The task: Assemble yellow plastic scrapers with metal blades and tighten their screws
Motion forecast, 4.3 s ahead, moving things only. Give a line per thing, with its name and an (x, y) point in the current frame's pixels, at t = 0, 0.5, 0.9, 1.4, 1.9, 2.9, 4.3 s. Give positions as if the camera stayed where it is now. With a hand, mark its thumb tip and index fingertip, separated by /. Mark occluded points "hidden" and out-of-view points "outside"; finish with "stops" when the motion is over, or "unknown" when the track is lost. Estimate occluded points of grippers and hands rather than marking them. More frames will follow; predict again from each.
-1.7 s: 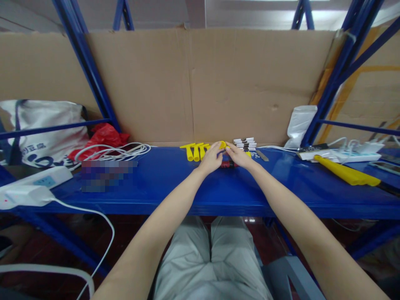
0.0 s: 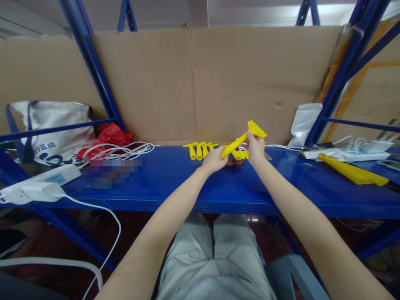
yellow plastic scraper handle: (241, 141) (227, 145) (217, 151) (215, 153) (210, 159) stops
metal scraper blade: (265, 154) (265, 154) (265, 154) (265, 154) (265, 154) (265, 153) (227, 150)
left hand: (226, 156)/(227, 151) (222, 154)/(221, 151) (221, 151)/(219, 149) (224, 152)/(222, 150) (222, 155)/(218, 153) (222, 156)/(220, 156) (221, 155)/(223, 147)
right hand: (247, 129)/(245, 131) (232, 138)/(234, 138) (229, 144)/(229, 143) (229, 148)/(229, 150) (252, 144)/(249, 144) (268, 147)/(271, 146) (233, 155)/(235, 158)

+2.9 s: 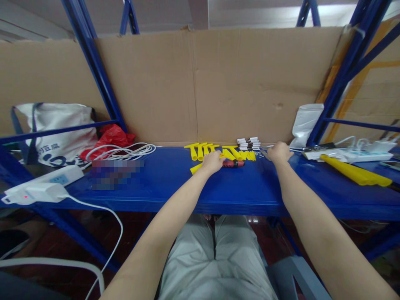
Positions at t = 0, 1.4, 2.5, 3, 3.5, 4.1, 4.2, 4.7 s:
yellow plastic scraper handle: (211, 160) (211, 159) (213, 159) (216, 162) stops
metal scraper blade: (266, 154) (228, 151) (231, 149) (241, 157) (243, 160) (238, 157) stops
left hand: (223, 157)/(221, 156) (222, 156)/(224, 148) (226, 155)/(230, 149) (230, 158)/(237, 153) (233, 162)/(239, 154) (230, 159)/(234, 153) stops
right hand: (269, 148)/(272, 147) (234, 156)/(236, 158) (234, 154)/(234, 155) (236, 149)/(236, 152) (237, 150)/(238, 152) (252, 152)/(248, 153) (253, 155)/(250, 154) (246, 158)/(241, 155)

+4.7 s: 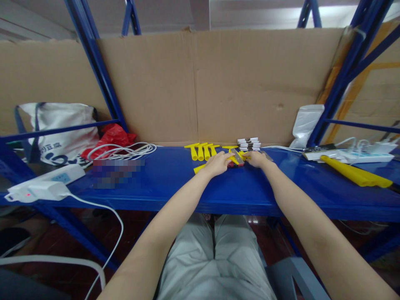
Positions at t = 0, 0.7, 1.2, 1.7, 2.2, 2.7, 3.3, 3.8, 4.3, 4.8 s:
yellow plastic clamp plate: (246, 156) (244, 155) (247, 154) (252, 144) (242, 143) (239, 144) (241, 144) (239, 148) stops
right hand: (246, 158)/(241, 156) (246, 159)/(237, 155) (247, 149)/(242, 147) (252, 140)/(251, 140) (242, 145)/(240, 144) (239, 146)/(239, 145) (242, 144)/(242, 144) (238, 147)/(240, 148) stops

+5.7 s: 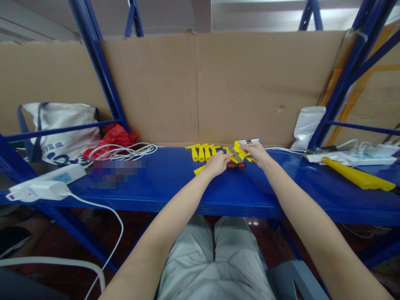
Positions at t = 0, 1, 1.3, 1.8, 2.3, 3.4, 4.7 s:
yellow plastic clamp plate: (239, 149) (234, 154) (234, 154) (234, 153) (236, 156) (237, 159) (238, 161)
right hand: (238, 147)/(241, 149) (235, 152)/(234, 153) (234, 152)/(234, 153) (234, 151)/(237, 150) (236, 153)/(238, 154) (264, 159)/(259, 157) unknown

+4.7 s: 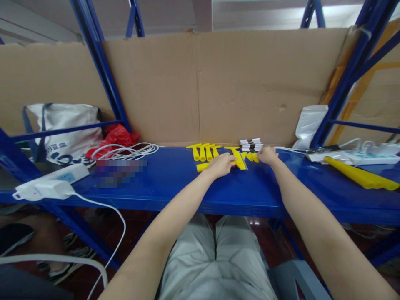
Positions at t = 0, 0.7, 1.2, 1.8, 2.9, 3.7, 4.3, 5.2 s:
yellow plastic scraper handle: (221, 164) (221, 164) (221, 164) (219, 162) (217, 162) (217, 163) (211, 144) (215, 171)
yellow plastic clamp plate: (239, 161) (240, 163) (240, 163) (239, 159) (236, 156) (236, 156) (217, 135) (222, 152)
left hand: (234, 163)/(236, 160) (234, 164)/(236, 163) (234, 164)/(237, 162) (231, 159)/(234, 157) (227, 159)/(232, 150) (227, 158)/(233, 150) (219, 141)/(220, 140) (230, 155)/(225, 156)

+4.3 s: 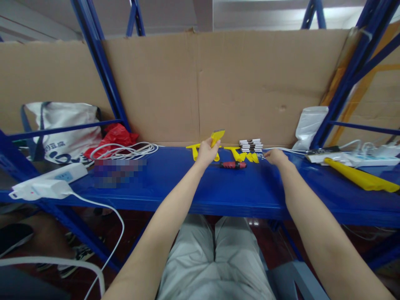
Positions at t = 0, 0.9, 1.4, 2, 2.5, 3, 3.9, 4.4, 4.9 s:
yellow plastic scraper handle: (211, 144) (215, 171) (215, 172) (216, 172) (216, 173) (216, 172) (215, 171) stops
yellow plastic clamp plate: (217, 136) (222, 153) (222, 153) (223, 153) (223, 153) (224, 152) (221, 153) (220, 153) (216, 150)
red and black screwdriver: (233, 165) (233, 165) (233, 165) (233, 165) (233, 165) (233, 165) (233, 165) (232, 165) (234, 153)
left hand: (219, 141)/(220, 140) (230, 156)/(225, 157) (231, 157)/(225, 158) (228, 158)/(227, 158) stops
right hand: (266, 158)/(262, 157) (262, 160)/(259, 159) (262, 160)/(259, 155) (233, 154)/(234, 152) (232, 156)/(232, 153) (232, 155)/(232, 151) (233, 154)/(236, 154) (236, 168)/(239, 167) (238, 145)/(244, 149)

